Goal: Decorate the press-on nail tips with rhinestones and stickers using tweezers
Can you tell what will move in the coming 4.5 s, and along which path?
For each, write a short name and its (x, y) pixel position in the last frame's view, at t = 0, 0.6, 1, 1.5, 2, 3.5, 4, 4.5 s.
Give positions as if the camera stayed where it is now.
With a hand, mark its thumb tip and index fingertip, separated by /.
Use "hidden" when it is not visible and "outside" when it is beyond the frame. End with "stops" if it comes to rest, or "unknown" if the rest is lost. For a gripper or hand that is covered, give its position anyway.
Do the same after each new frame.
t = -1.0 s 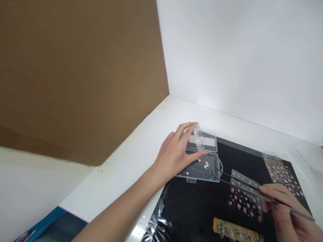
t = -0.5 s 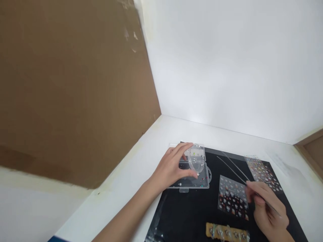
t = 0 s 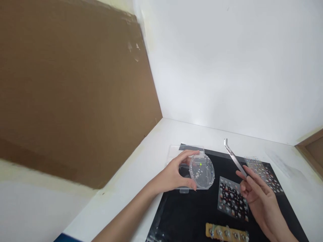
round clear rhinestone container: (202, 171) (204, 170) (201, 172) (203, 179) (206, 181) (205, 183) (208, 180) (205, 176)
curved metal tweezers: (237, 163) (242, 171) (242, 178) (235, 185) (233, 187) (231, 189) stops
left hand: (199, 193)/(200, 153) (195, 186)/(196, 146) (199, 210)/(193, 151) (202, 213)/(200, 159) (203, 211)/(204, 167) (208, 214)/(196, 167) (208, 211)/(204, 170) (205, 205)/(202, 163)
right hand: (247, 177)/(240, 169) (241, 178)/(235, 171) (244, 189)/(238, 176) (243, 188)/(234, 183) (237, 188)/(227, 182) (239, 192)/(229, 181) (239, 190)/(229, 187) (236, 189)/(228, 184)

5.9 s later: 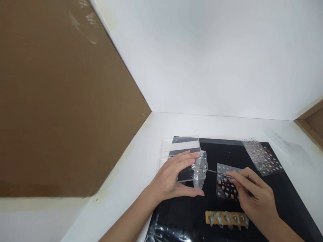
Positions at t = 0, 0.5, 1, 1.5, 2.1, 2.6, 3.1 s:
round clear rhinestone container: (200, 170) (193, 157) (177, 143) stops
curved metal tweezers: (227, 175) (230, 172) (219, 178) (219, 182) (220, 184) (225, 168) (235, 162)
left hand: (204, 198)/(197, 158) (197, 179)/(187, 145) (189, 158)/(173, 132) stops
right hand: (236, 176)/(225, 174) (238, 173)/(227, 170) (231, 182)/(221, 177) (232, 183)/(220, 180) (235, 185)/(223, 181) (232, 174)/(224, 167) (242, 167)/(235, 158)

